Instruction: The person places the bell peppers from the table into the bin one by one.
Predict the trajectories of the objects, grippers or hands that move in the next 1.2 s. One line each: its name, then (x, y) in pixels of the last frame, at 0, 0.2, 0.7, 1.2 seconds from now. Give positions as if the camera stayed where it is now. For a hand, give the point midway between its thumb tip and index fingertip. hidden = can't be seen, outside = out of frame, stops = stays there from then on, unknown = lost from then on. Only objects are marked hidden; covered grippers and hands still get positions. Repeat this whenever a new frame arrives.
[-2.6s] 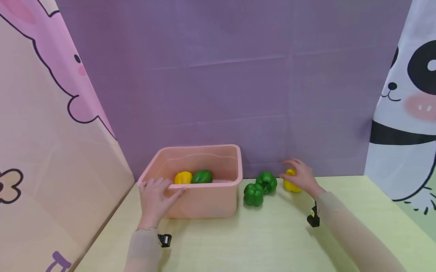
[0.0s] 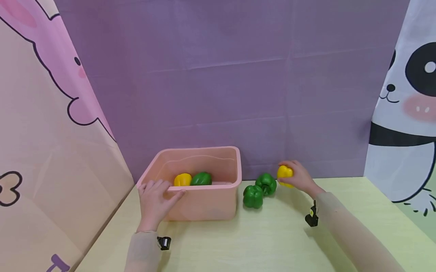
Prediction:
yellow bell pepper: (286, 176) (284, 175) (282, 173) (276, 171)
right hand: (271, 171) (270, 170) (267, 168) (262, 167)

